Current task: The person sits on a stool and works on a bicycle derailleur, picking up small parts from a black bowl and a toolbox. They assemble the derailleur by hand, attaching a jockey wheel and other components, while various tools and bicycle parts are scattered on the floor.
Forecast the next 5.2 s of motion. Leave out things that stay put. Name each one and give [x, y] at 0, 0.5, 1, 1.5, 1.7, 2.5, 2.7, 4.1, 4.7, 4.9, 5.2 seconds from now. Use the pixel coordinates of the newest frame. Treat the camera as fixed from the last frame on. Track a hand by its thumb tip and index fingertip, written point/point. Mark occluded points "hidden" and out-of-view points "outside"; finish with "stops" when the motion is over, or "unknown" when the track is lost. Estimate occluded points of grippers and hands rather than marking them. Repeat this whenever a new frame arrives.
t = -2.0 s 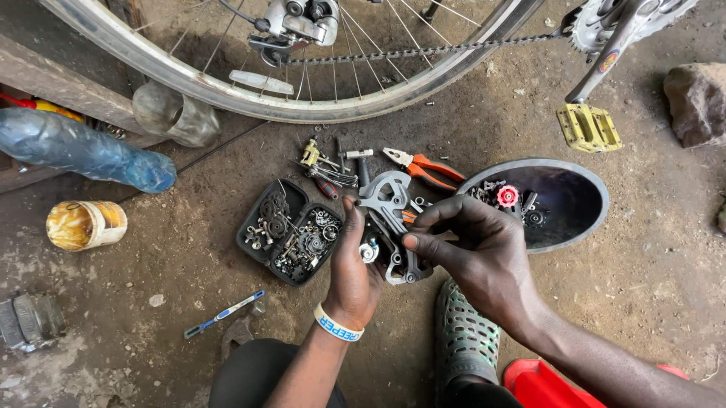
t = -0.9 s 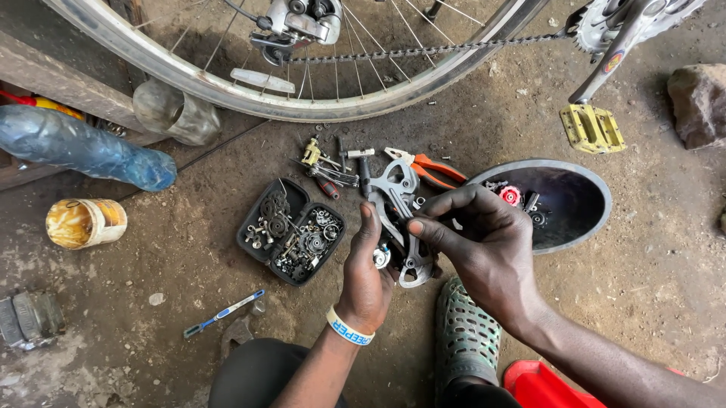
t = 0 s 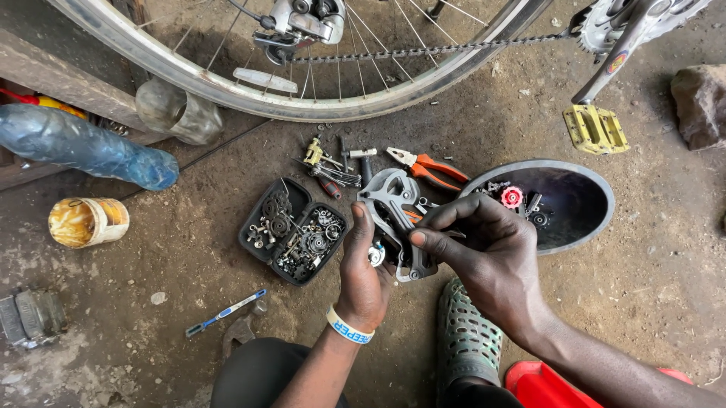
rear derailleur with silver cage: [383, 224] [381, 220] [420, 227] [404, 221] [405, 222] [399, 224] [404, 225] [433, 244] [420, 242] stops
bunch of black and silver cage plates: [408, 236] [420, 227] [448, 244] [438, 245] [439, 245] [435, 247] [438, 249] [453, 262] [454, 258] [457, 258] [483, 241]
black derailleur cage with red jockey wheel: [512, 199] [512, 199] [512, 199] [522, 197] [525, 196] [548, 206] hidden [519, 202] stops
left hand: [355, 207]/[389, 185] [354, 204]/[380, 180] [451, 246]/[443, 237] [438, 239]/[431, 227] [439, 238]/[428, 224] [434, 242]/[415, 230] [438, 243]/[428, 228] [462, 263]/[454, 237] [448, 264]/[440, 255] [451, 262]/[444, 255] [447, 257]/[439, 251]
right hand: [414, 239]/[435, 231] [432, 230]/[449, 217] [455, 251]/[469, 246] [488, 229]/[505, 216] [515, 214]/[522, 216] [562, 187]/[558, 186] [500, 220]/[519, 190] [510, 241]/[517, 231] [459, 249]/[464, 247] [463, 239]/[472, 246] [485, 214]/[486, 222]

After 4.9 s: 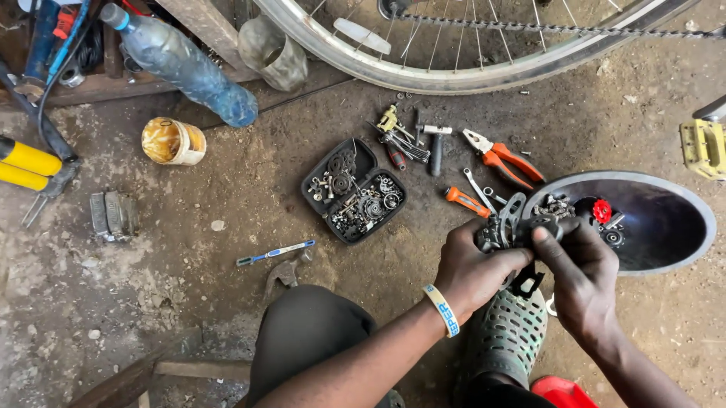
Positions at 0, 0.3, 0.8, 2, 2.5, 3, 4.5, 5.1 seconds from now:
rear derailleur with silver cage: [499, 229] [497, 229] [492, 225] [499, 209] [494, 228] [488, 211] [489, 194] [493, 188]
bunch of black and silver cage plates: [531, 252] [560, 242] [567, 238] [549, 233] [525, 251] [548, 243] [528, 194] [523, 191]
left hand: [527, 253]/[519, 244] [526, 246]/[514, 239] [522, 240]/[504, 230] [517, 226]/[510, 212] [514, 258]/[505, 231] [495, 250]/[487, 206] [479, 197]/[483, 184] [488, 202]/[488, 183]
right hand: [541, 234]/[548, 244] [571, 214]/[569, 223] [558, 221]/[562, 219] [566, 205]/[555, 220] [530, 227]/[528, 227] [558, 210]/[560, 206] [566, 180]/[570, 167] [570, 181]/[569, 165]

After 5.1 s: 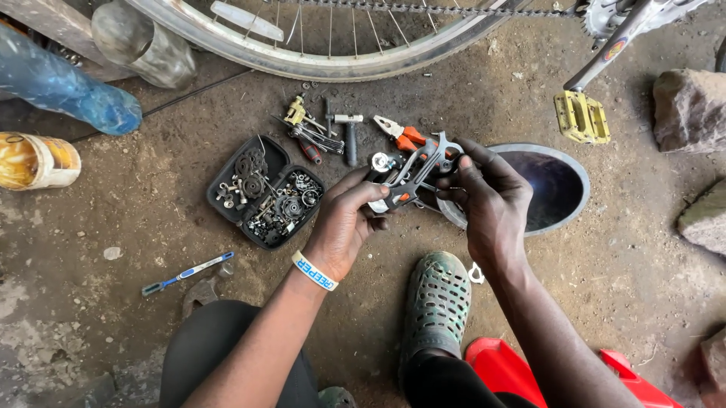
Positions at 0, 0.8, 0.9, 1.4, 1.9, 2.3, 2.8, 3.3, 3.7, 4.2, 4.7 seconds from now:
rear derailleur with silver cage: [394, 176] [394, 178] [394, 178] [397, 180] [397, 181] [398, 181] [395, 177] [393, 175] [385, 172] [380, 166] [368, 161]
bunch of black and silver cage plates: [422, 176] [416, 182] [415, 182] [419, 185] [421, 183] [423, 181] [426, 178] [426, 174] [427, 158] [435, 181] [442, 180]
left hand: [389, 191]/[390, 171] [388, 194]/[392, 177] [389, 195]/[393, 177] [387, 191]/[396, 176] [385, 191]/[396, 179] [384, 192]/[397, 179] [379, 192]/[383, 180] [380, 188]/[376, 180] [377, 183]/[372, 176] [368, 177]/[363, 170] [358, 169]/[350, 154]
right hand: [461, 161]/[459, 145] [451, 162]/[454, 156] [451, 163]/[453, 159] [452, 161]/[453, 160] [456, 159]/[458, 159] [463, 160]/[462, 159] [465, 159]/[462, 158] [466, 158]/[461, 158] [471, 161]/[468, 159] [464, 173]/[460, 168] [458, 172]/[468, 144]

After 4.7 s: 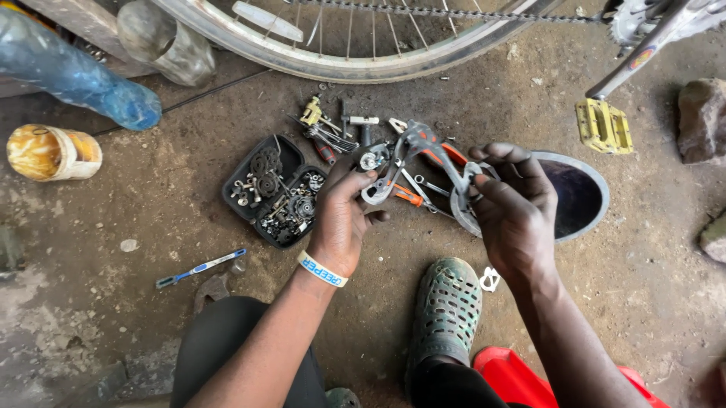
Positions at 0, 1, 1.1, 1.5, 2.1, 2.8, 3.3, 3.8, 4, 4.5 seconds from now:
rear derailleur with silver cage: [388, 165] [395, 202] [397, 204] [407, 207] [427, 198] [441, 196] [403, 207] [424, 197] stops
bunch of black and silver cage plates: [463, 187] [428, 181] [429, 184] [447, 182] [423, 222] [433, 218] [398, 237] [417, 227] stops
black jockey wheel: hidden hidden hidden hidden hidden hidden [263, 160] [264, 176] [267, 175] [273, 162]
left hand: [377, 173]/[369, 157] [391, 178]/[385, 185] [396, 182]/[386, 188] [409, 192]/[394, 194] [312, 162]/[311, 137] [270, 166]/[266, 147] [262, 166]/[267, 149] [249, 176]/[267, 162] [252, 181]/[269, 167] [276, 177]/[266, 154]
right hand: [479, 181]/[491, 152] [444, 186]/[447, 187] [443, 185]/[445, 188] [448, 180]/[449, 173] [441, 197]/[428, 202] [456, 191]/[447, 197] [415, 216]/[406, 207] [438, 206]/[429, 207] stops

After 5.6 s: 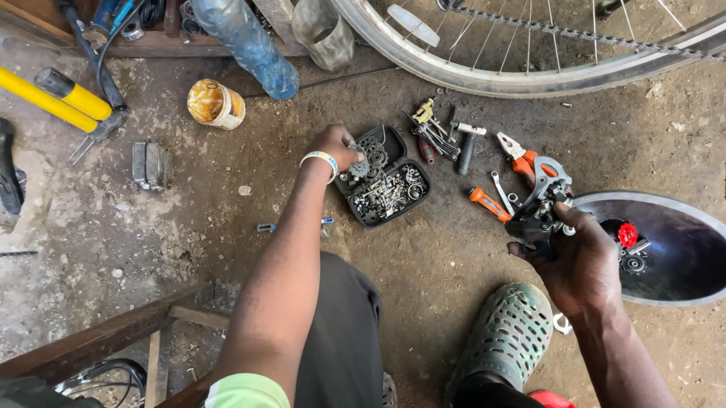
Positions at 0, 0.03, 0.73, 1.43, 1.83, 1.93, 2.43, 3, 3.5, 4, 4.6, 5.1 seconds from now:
rear derailleur with silver cage: [546, 201] [546, 201] [544, 200] [545, 198] [541, 200] [544, 200] [519, 209] [499, 202] [453, 230] [191, 381] outside outside
bunch of black and silver cage plates: [528, 227] [527, 227] [527, 225] [526, 226] [523, 229] [525, 228] [507, 236] [513, 241] hidden hidden hidden outside
black jockey wheel: [358, 165] [359, 165] [341, 158] [351, 171] [351, 174] [353, 170] [351, 173] stops
left hand: [363, 158]/[354, 150] [361, 156]/[352, 149] [332, 152]/[334, 146] [346, 162]/[352, 156] [337, 154]/[346, 152] [341, 155]/[344, 155] [418, 147]/[407, 136] [503, 221]/[487, 196] [472, 250]/[451, 241] outside/[233, 345] outside outside
right hand: [558, 210]/[543, 202] [558, 210]/[543, 201] [556, 210]/[541, 198] [557, 209]/[542, 199] [554, 210]/[530, 191] [557, 211]/[539, 199] [528, 215]/[518, 219] [516, 215]/[508, 207] unknown

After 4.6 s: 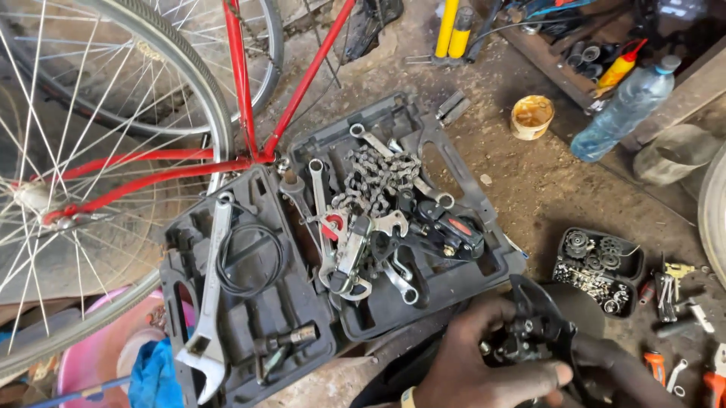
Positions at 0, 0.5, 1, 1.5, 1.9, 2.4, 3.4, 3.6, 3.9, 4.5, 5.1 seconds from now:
rear derailleur with silver cage: [528, 334] [432, 333] [371, 287] [301, 189] [276, 178] [275, 181] [277, 188] [321, 220] [541, 269] [693, 284] [724, 372]
bunch of black and silver cage plates: hidden [468, 332] [429, 295] [357, 231] [329, 230] [327, 234] [329, 233] [378, 250] [624, 306] [722, 339] outside
black derailleur with red label: [450, 230] [450, 230] [450, 230] [450, 230] [446, 230] [475, 232] [455, 232] [459, 237] [459, 237] [459, 237] hidden
left hand: [562, 367]/[551, 331] [469, 367]/[457, 323] [416, 303]/[398, 292] [347, 217]/[334, 210] [318, 203]/[310, 187] [314, 209]/[302, 198] [317, 209]/[306, 207] [371, 234]/[350, 218] [593, 299]/[565, 281] outside/[724, 312] outside
right hand: [560, 403]/[551, 345] [472, 375]/[474, 341] [420, 348]/[418, 308] [415, 262]/[427, 197] [426, 261]/[439, 211] [461, 254]/[470, 219] [431, 264]/[442, 246] [453, 272]/[468, 241] [631, 343]/[627, 297] [702, 357]/[690, 348] outside

